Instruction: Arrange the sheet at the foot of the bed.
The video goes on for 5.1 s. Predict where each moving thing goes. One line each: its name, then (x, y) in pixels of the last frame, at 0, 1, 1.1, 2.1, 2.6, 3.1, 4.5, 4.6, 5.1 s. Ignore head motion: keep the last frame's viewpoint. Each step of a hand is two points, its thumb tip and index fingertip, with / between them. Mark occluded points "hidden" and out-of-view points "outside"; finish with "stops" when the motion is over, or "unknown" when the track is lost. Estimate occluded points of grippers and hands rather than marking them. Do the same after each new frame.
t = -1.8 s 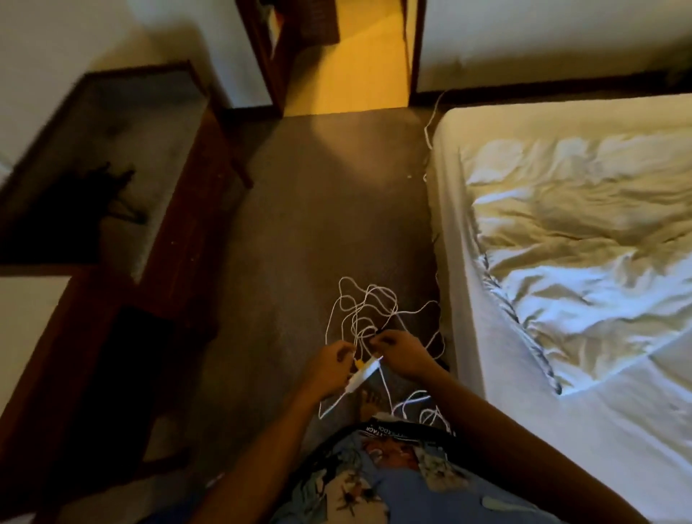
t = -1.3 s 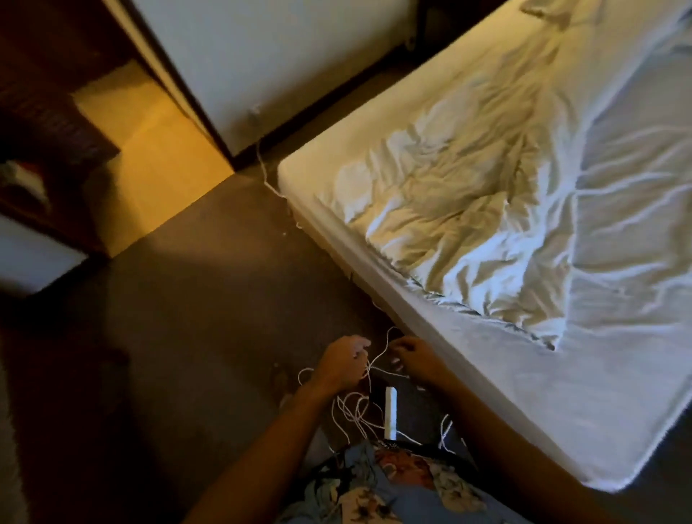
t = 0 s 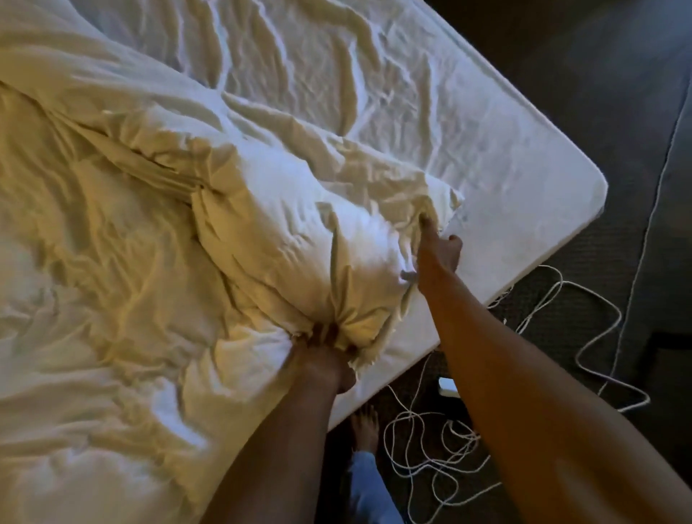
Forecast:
white quilted duvet: (184, 248) outside outside (67, 296) (127, 297) (149, 291) (164, 294) (167, 296) (171, 285)
left hand: (350, 366)/(354, 338) outside outside outside outside (112, 437)/(68, 420) (116, 511)/(92, 486) (120, 503)/(92, 483) (138, 486)/(106, 468)
right hand: (422, 214)/(443, 237) outside outside (214, 509)/(202, 480) (169, 461)/(172, 410) (129, 428)/(118, 384) (169, 456)/(162, 413) (195, 417)/(186, 377) (212, 407)/(207, 365)

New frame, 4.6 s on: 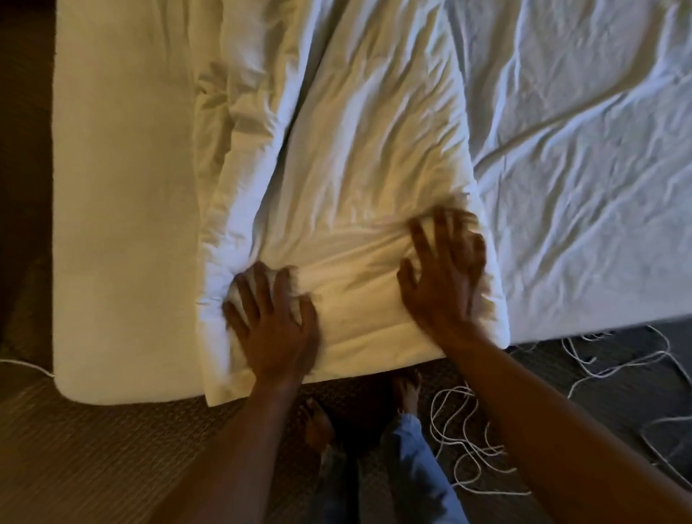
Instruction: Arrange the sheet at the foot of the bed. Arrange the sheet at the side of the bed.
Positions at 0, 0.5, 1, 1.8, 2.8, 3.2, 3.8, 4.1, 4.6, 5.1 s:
white quilted duvet: (330, 162) (332, 157) outside outside outside outside (338, 58) (347, 58) (329, 50) (338, 104)
left hand: (302, 301)/(280, 271) (310, 298)/(288, 267) (193, 450)/(207, 405) outside outside outside (218, 1)/(230, 19) (214, 15)/(247, 12) outside (256, 86)/(292, 70)
right hand: (410, 262)/(423, 221) (403, 267)/(425, 225) (323, 388)/(327, 369) outside outside (27, 61)/(31, 65) (232, 161)/(234, 170) (213, 158)/(221, 173) (190, 156)/(190, 169) (266, 99)/(303, 103)

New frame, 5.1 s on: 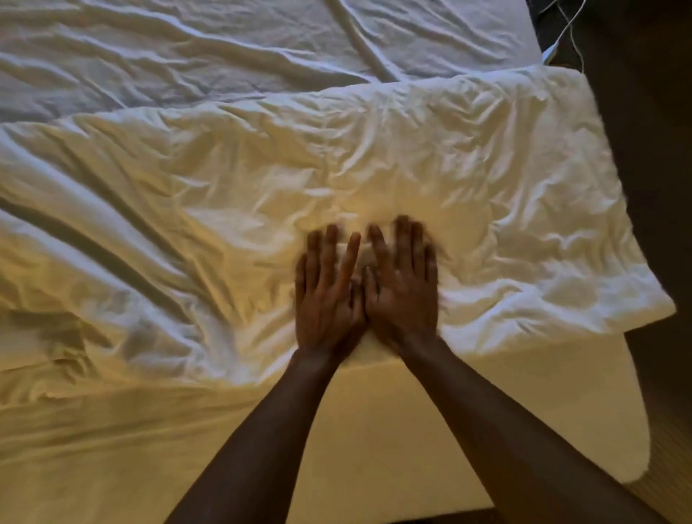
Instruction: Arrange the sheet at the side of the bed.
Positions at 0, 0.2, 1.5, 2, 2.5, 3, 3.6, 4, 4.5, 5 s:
white quilted duvet: (281, 238) (322, 220) (310, 229) (325, 222) (387, 250) (326, 217) (216, 242) (167, 234) (164, 239) (194, 242)
left hand: (357, 280)/(349, 239) (352, 278)/(346, 248) (460, 147)/(462, 104) (468, 152)/(463, 117) (546, 148)/(550, 115) (474, 218)/(478, 187) (233, 353)/(221, 311) (31, 383)/(31, 335) outside (93, 328)/(66, 294)
right hand: (372, 269)/(382, 228) (366, 270)/(372, 240) (475, 149)/(499, 113) (471, 167)/(480, 142) (537, 234)/(572, 217) (551, 238)/(583, 219) (283, 335)/(298, 295) (125, 377)/(126, 323) (130, 398)/(132, 350) (107, 321)/(112, 284)

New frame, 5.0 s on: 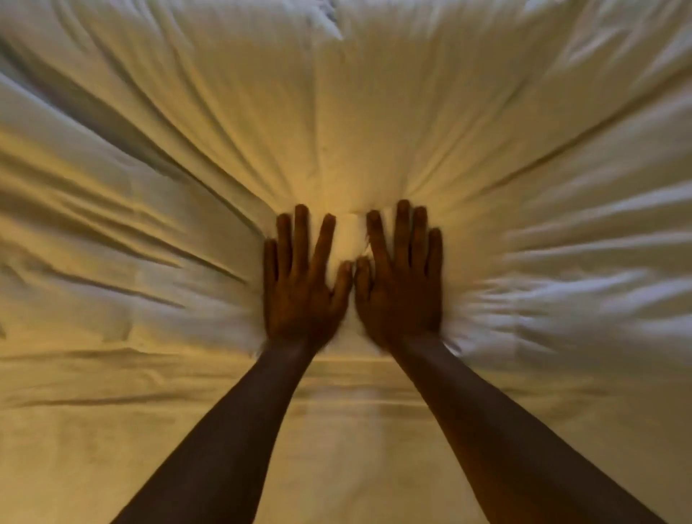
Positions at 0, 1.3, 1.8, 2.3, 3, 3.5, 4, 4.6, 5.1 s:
white quilted duvet: (346, 184) (353, 184) (417, 196) (480, 195) (495, 166) (481, 198) (245, 178) (57, 171) outside
left hand: (345, 264)/(324, 217) (340, 201)/(334, 161) (406, 299)/(396, 252) (508, 262)/(498, 213) (538, 75)/(542, 33) (537, 77)/(547, 31) (250, 242)/(247, 189) outside outside
right hand: (367, 258)/(383, 212) (355, 201)/(362, 159) (434, 285)/(437, 236) (584, 267)/(640, 241) (549, 75)/(570, 32) (553, 90)/(573, 55) (294, 261)/(317, 215) (58, 283)/(71, 256) outside/(3, 237)

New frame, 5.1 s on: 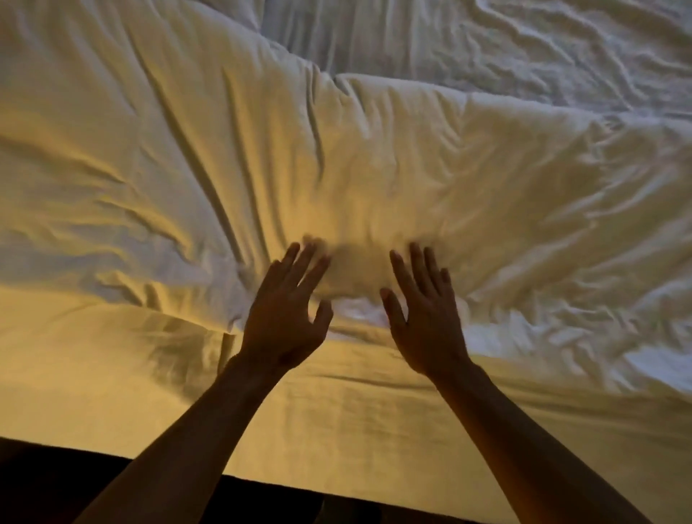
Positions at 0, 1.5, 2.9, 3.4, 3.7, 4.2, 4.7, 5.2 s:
white quilted duvet: (432, 216) (402, 209) (550, 235) (526, 233) (513, 238) (403, 199) (269, 188) (214, 185)
left hand: (329, 299)/(327, 251) (362, 142)/(358, 113) (543, 196)/(540, 157) (534, 165)/(537, 133) (531, 182)/(535, 151) (346, 287)/(347, 250) (41, 211)/outside outside
right hand: (388, 290)/(398, 250) (371, 146)/(379, 114) (563, 205)/(579, 170) (545, 171)/(556, 143) (539, 191)/(554, 169) (353, 296)/(362, 262) (173, 253)/(190, 214) (119, 285)/(102, 233)

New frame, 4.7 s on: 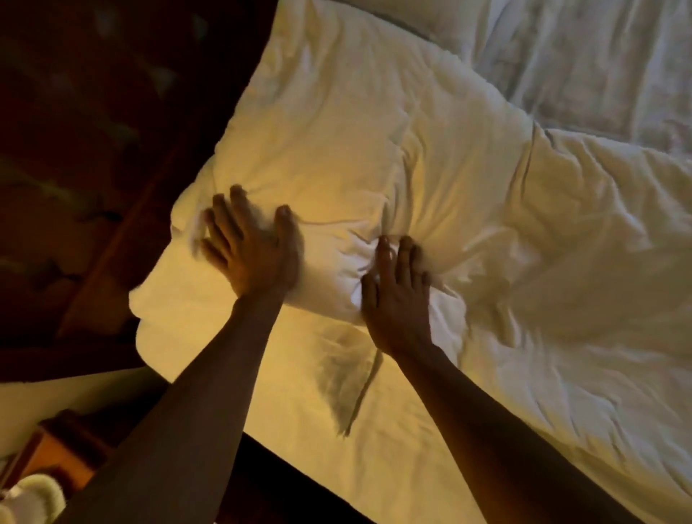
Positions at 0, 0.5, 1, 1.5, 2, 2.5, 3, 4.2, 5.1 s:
white quilted duvet: (487, 238) (451, 228) (427, 233) (427, 215) (421, 184) (375, 181) (420, 195) (501, 236) (538, 265)
left hand: (283, 213)/(236, 192) (185, 209)/(176, 211) (267, 192)/(237, 154) (293, 200)/(261, 163) (314, 160)/(304, 129) (312, 155)/(301, 128) (309, 169)/(297, 134) (463, 295)/(464, 255) (455, 345)/(457, 304)
right hand: (371, 275)/(388, 241) (323, 293)/(325, 244) (310, 243)/(328, 198) (324, 231)/(336, 194) (322, 144)/(330, 111) (292, 97)/(302, 69) (307, 198)/(316, 165) (453, 159)/(476, 133) (474, 311)/(487, 279)

